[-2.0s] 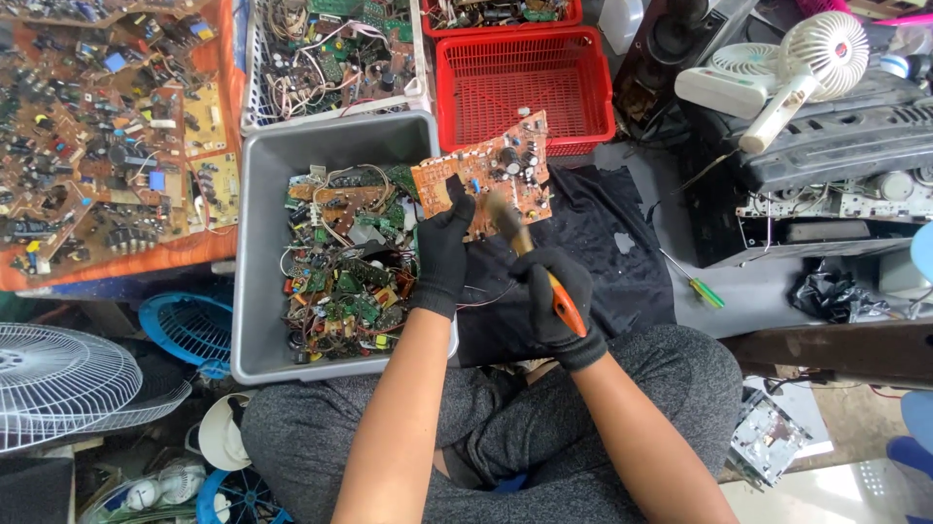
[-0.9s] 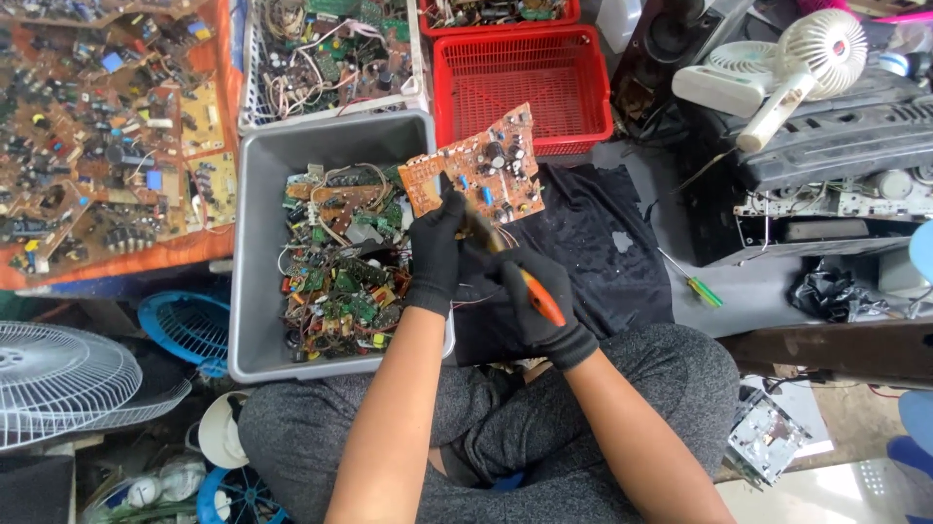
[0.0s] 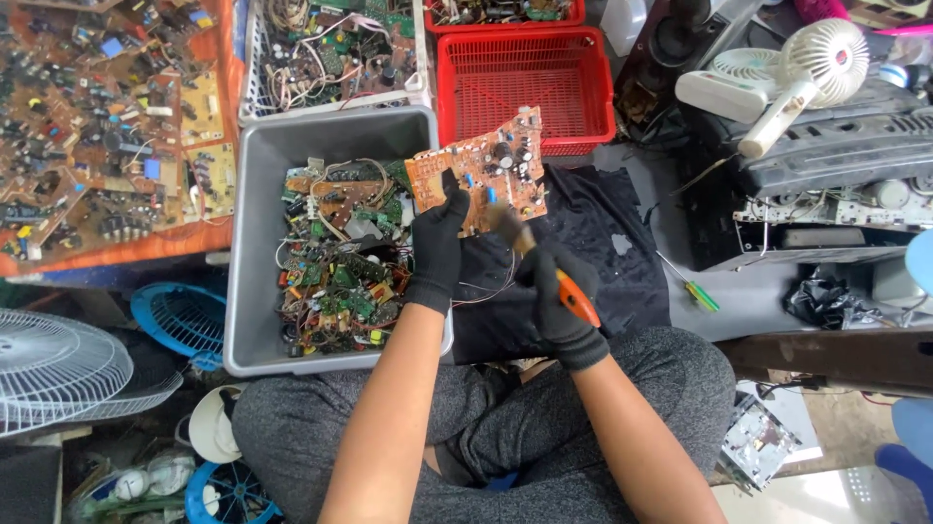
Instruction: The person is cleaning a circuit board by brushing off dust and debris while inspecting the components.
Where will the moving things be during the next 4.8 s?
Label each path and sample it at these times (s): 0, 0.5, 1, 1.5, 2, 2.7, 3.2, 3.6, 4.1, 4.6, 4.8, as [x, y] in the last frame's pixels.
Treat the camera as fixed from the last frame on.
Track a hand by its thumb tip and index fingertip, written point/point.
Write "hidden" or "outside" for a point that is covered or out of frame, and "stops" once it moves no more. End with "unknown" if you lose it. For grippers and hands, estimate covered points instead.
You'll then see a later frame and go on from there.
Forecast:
orange-handled paintbrush: [542, 265] [541, 264] [518, 271] [515, 283] [528, 276] [558, 257] [563, 250] [579, 249] [567, 253] [567, 253] [527, 256]
right hand: [534, 247]/[522, 273] [527, 245]/[518, 276] [510, 278]/[504, 282] [501, 275]/[503, 283] [518, 283]/[517, 292] [539, 249]/[531, 257] [543, 251]/[534, 252] [573, 247]/[552, 249] [545, 260]/[537, 248] [540, 268]/[528, 247] [516, 264]/[509, 237]

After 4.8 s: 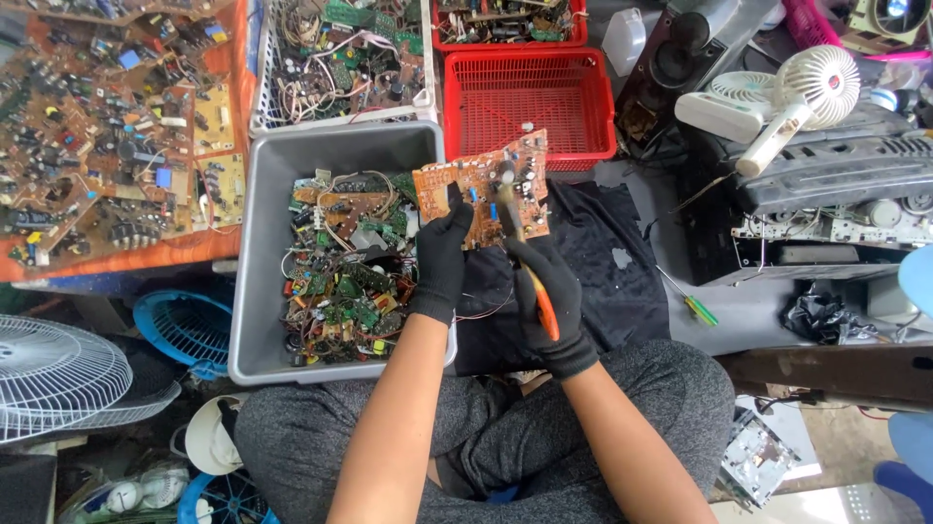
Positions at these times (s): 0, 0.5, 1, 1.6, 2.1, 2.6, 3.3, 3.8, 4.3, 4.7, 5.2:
orange-handled paintbrush: [526, 262] [555, 251] [576, 250] [589, 260] [563, 261] [577, 263] [559, 254] [548, 263] [533, 269] [553, 268] [535, 264]
right hand: [516, 270]/[509, 243] [547, 255]/[540, 233] [569, 237]/[562, 231] [605, 243]/[567, 255] [561, 252]/[540, 257] [565, 264]/[550, 268] [539, 249]/[535, 258] [542, 259]/[521, 268] [519, 261]/[509, 267] [536, 258]/[525, 267] [522, 259]/[514, 271]

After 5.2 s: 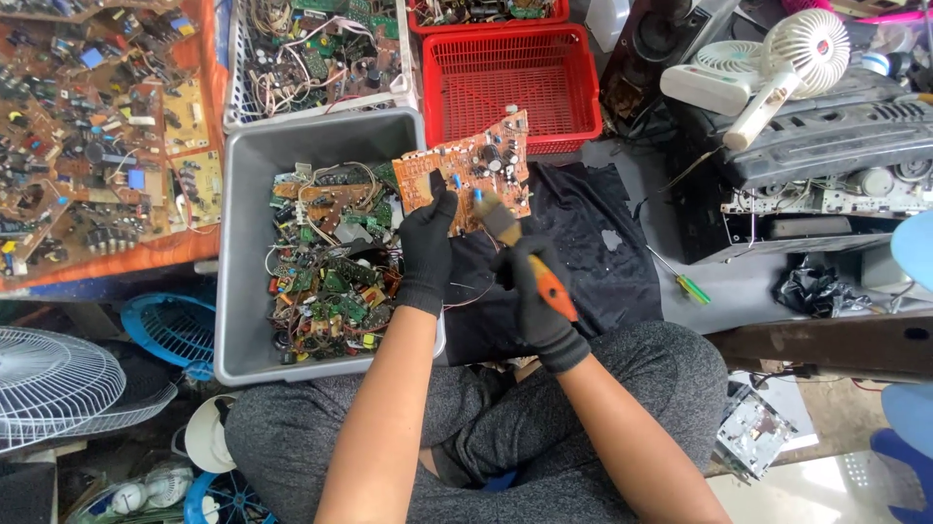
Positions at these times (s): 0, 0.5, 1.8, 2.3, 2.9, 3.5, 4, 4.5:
orange-handled paintbrush: [526, 255] [515, 269] [555, 262] [557, 268] [510, 280] [522, 272] [545, 257] [554, 262]
left hand: [448, 179]/[451, 219] [454, 179]/[454, 222] [450, 184]/[455, 206] [441, 186]/[437, 191] [440, 183]/[437, 187] [443, 180]/[445, 189] [444, 187]/[454, 208] [446, 185]/[453, 214]
right hand: [512, 250]/[505, 262] [494, 247]/[488, 254] [506, 247]/[503, 262] [526, 249]/[519, 258] [491, 261]/[487, 280] [501, 264]/[500, 263] [526, 242]/[519, 258] [551, 241]/[527, 266]

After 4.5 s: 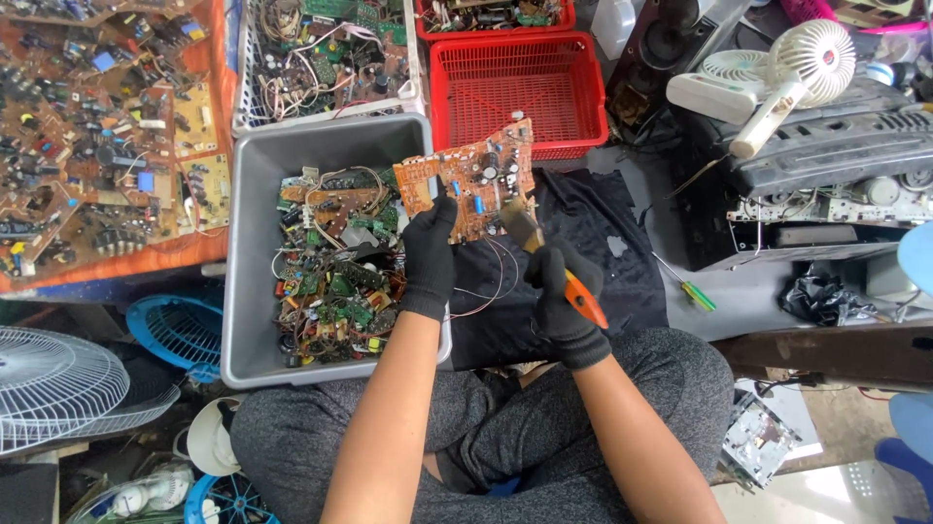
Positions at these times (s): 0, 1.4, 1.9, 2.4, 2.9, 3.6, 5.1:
orange-handled paintbrush: [555, 265] [537, 265] [534, 256] [534, 259] [542, 268] [576, 246] [547, 265]
right hand: [552, 245]/[528, 269] [525, 247]/[511, 278] [515, 248]/[509, 252] [523, 252]/[510, 255] [535, 258]/[520, 273] [564, 234]/[555, 242] [545, 246]/[532, 271]

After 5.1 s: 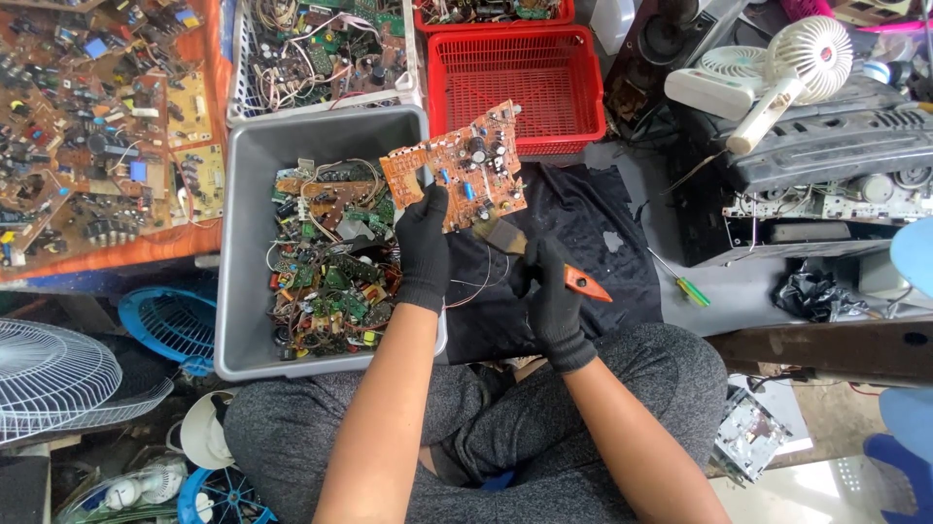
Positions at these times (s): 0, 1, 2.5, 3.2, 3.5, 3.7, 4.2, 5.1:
brown and green circuit board: [456, 172] [457, 172] [466, 185] [471, 191] [493, 173] [495, 180] [511, 169] [477, 195]
orange-handled paintbrush: [545, 261] [605, 234] [572, 227] [560, 225] [574, 221] [582, 222] [579, 230] [560, 222]
left hand: [437, 186]/[446, 200] [439, 186]/[440, 192] [445, 191]/[449, 225] [448, 200]/[454, 214] [458, 205]/[452, 198] [460, 230]/[444, 213] [461, 197]/[482, 187] [445, 219]/[448, 190]
right hand: [544, 241]/[531, 266] [615, 218]/[593, 227] [567, 207]/[557, 216] [535, 226]/[547, 223] [553, 218]/[563, 221] [560, 220]/[572, 222] [549, 224]/[554, 238] [538, 238]/[536, 236]

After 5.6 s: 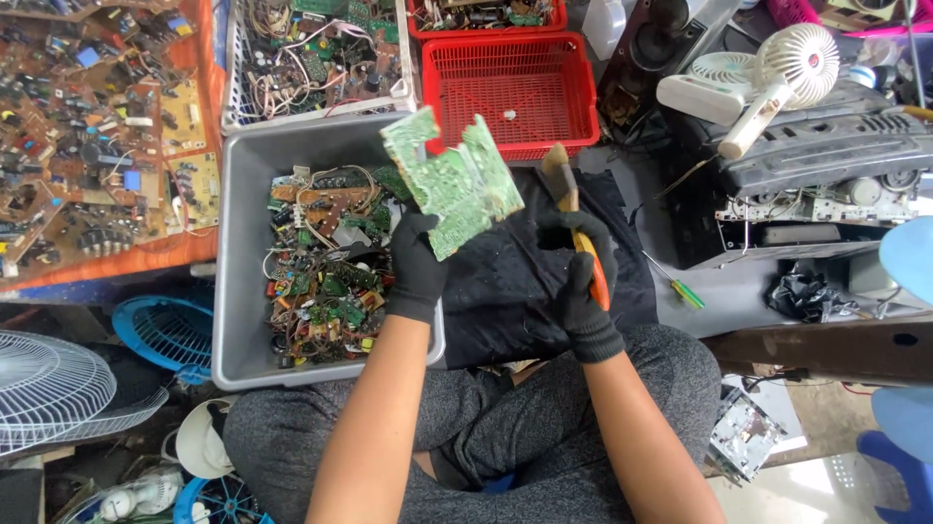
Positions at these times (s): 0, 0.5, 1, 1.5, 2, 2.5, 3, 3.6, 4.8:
brown and green circuit board: [453, 183] [490, 198] [480, 192] [481, 195] [488, 196] [486, 197] [501, 206] [498, 202] [493, 199]
orange-handled paintbrush: [577, 227] [521, 261] [564, 232] [510, 264] [551, 228] [511, 245] [527, 228] [506, 250] [532, 245]
left hand: [428, 226]/[436, 189] [465, 221]/[446, 186] [453, 224]/[445, 192] [452, 232]/[447, 208] [459, 228]/[450, 206] [454, 227]/[454, 216] [465, 230]/[474, 233] [457, 232]/[463, 221] [457, 199]/[445, 179]
right hand: [584, 253]/[561, 216] [507, 278]/[508, 254] [555, 229]/[554, 221] [501, 267]/[502, 251] [549, 233]/[547, 223] [492, 264]/[498, 248] [505, 255]/[511, 228] [491, 294]/[491, 248] [550, 251]/[522, 237]

